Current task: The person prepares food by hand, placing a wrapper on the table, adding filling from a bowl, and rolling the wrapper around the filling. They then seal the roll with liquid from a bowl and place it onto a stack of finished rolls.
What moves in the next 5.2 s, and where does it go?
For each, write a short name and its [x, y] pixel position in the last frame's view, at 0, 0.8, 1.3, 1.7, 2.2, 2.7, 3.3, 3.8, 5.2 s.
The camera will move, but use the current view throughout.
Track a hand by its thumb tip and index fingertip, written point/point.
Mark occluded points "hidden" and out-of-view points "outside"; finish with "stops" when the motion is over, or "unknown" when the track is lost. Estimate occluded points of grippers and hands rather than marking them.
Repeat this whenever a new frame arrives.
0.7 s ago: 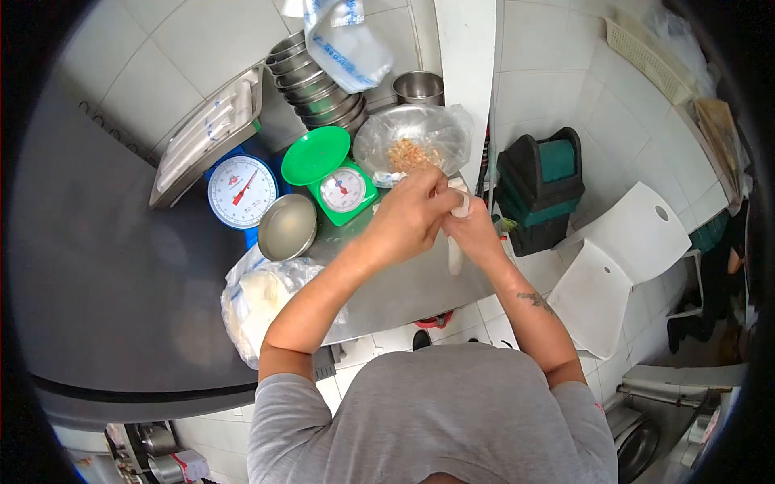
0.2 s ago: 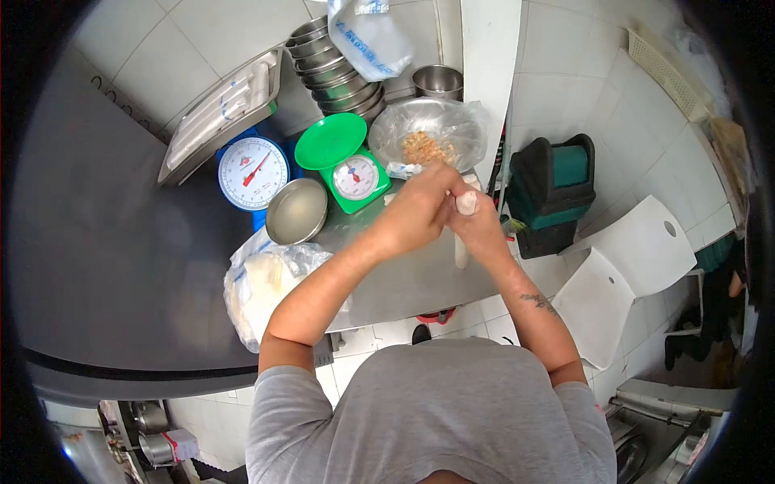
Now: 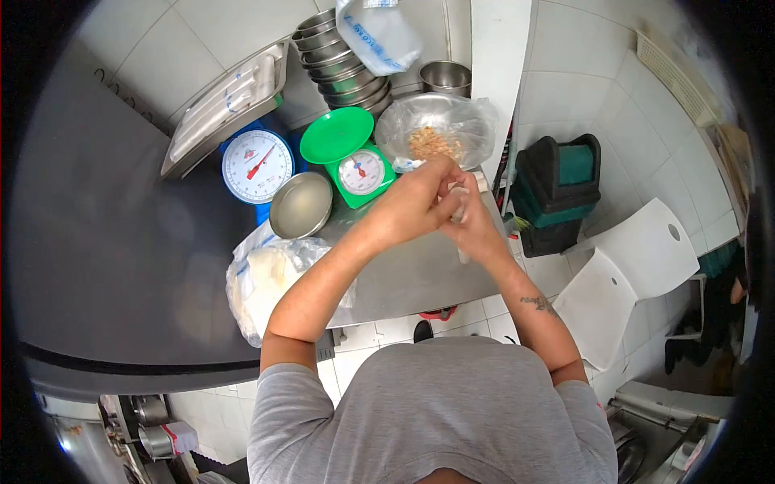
white spring roll: [461, 224] [459, 230] [462, 228] [459, 228] [451, 225] [442, 229] [457, 225] [453, 222] [441, 185]
left hand: [455, 200]/[455, 186] [447, 201]/[444, 192] [451, 200]/[452, 195] [441, 208]/[450, 196] [315, 226]/[316, 222] [356, 216]/[384, 193] [434, 219]/[438, 185] [419, 244]/[425, 228] [443, 194]/[428, 181]
right hand: [432, 216]/[443, 176] [430, 217]/[428, 202] [434, 206]/[431, 201] [433, 202]/[431, 199] [416, 203]/[437, 211] [402, 206]/[420, 217] [453, 169]/[461, 180] [482, 194]/[480, 191] [473, 187]/[470, 173]

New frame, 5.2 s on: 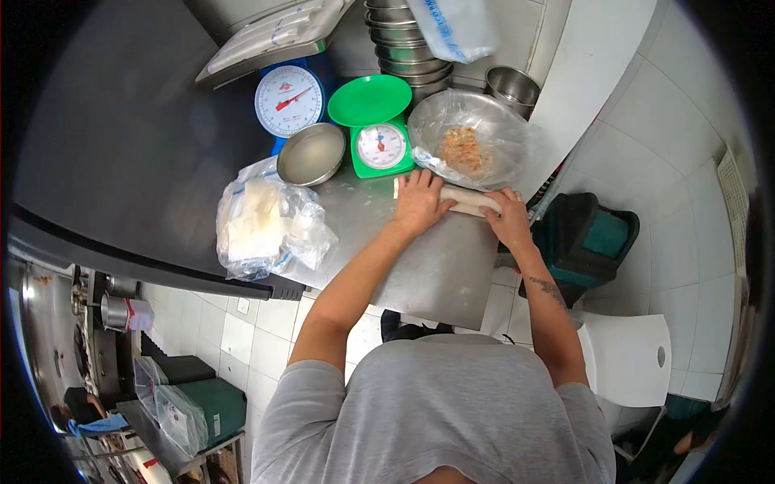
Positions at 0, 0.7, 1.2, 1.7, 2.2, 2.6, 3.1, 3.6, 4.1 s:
white spring roll: [453, 194] [450, 194] [450, 194] [450, 194] [457, 200] [459, 258] [454, 337] [453, 328] [453, 316]
left hand: [449, 203]/[440, 183] [350, 237]/[348, 227] [381, 272]/[384, 263] [423, 287]/[434, 277] [434, 202]/[444, 190] [430, 264]/[433, 249] [434, 297]/[465, 302] [441, 306]/[472, 330] [446, 300]/[471, 313]
right hand: [484, 211]/[488, 195] [533, 247]/[534, 232] [518, 376]/[528, 370] [486, 430]/[490, 435] [498, 377]/[499, 373] [477, 266]/[472, 265] [459, 304]/[462, 323] [462, 300]/[461, 314] [458, 285]/[458, 285]

